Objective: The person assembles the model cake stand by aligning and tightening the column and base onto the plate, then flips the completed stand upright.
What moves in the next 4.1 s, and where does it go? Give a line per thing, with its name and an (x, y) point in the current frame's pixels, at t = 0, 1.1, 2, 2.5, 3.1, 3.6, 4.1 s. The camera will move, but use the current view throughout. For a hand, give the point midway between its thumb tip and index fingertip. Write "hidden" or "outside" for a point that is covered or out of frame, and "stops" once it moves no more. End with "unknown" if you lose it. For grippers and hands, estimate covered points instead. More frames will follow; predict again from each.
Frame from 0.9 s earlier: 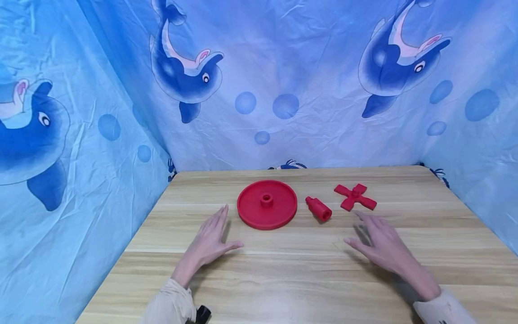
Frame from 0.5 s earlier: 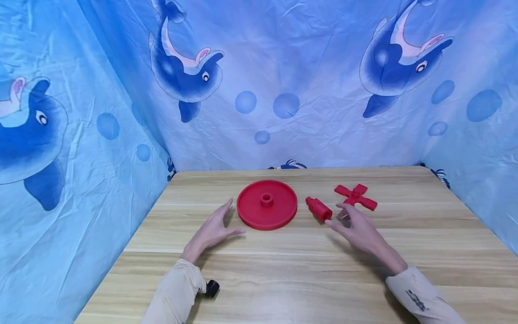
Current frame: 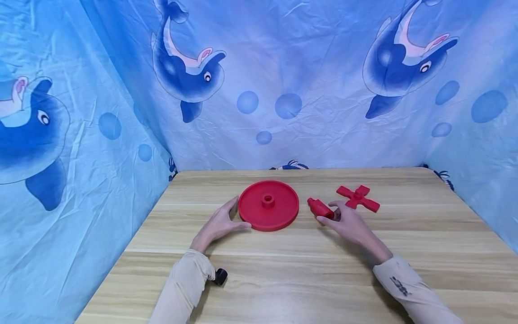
red cylindrical column: (321, 210) (323, 204) (305, 194) (290, 193) (281, 193) (276, 192) (272, 192)
right hand: (321, 213) (327, 205) (307, 194) (292, 192) (282, 192) (276, 190) (270, 186)

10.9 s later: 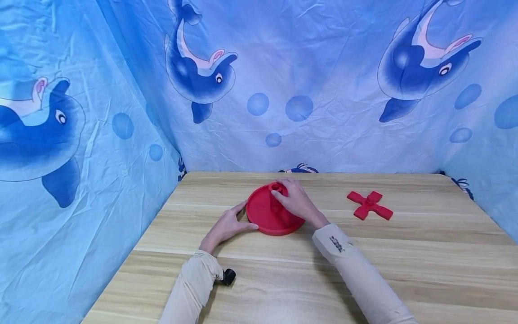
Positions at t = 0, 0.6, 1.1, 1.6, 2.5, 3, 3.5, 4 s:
right hand: (270, 187) (270, 188) (270, 187) (270, 189) (282, 187) (328, 186) (359, 192) (377, 203)

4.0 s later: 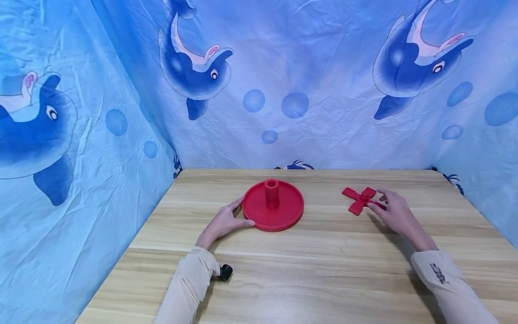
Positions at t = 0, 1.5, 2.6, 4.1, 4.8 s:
red cross-shaped base: (363, 200) (363, 198) (342, 188) (311, 181) (302, 181)
right hand: (371, 199) (377, 206) (356, 196) (324, 187) (315, 185)

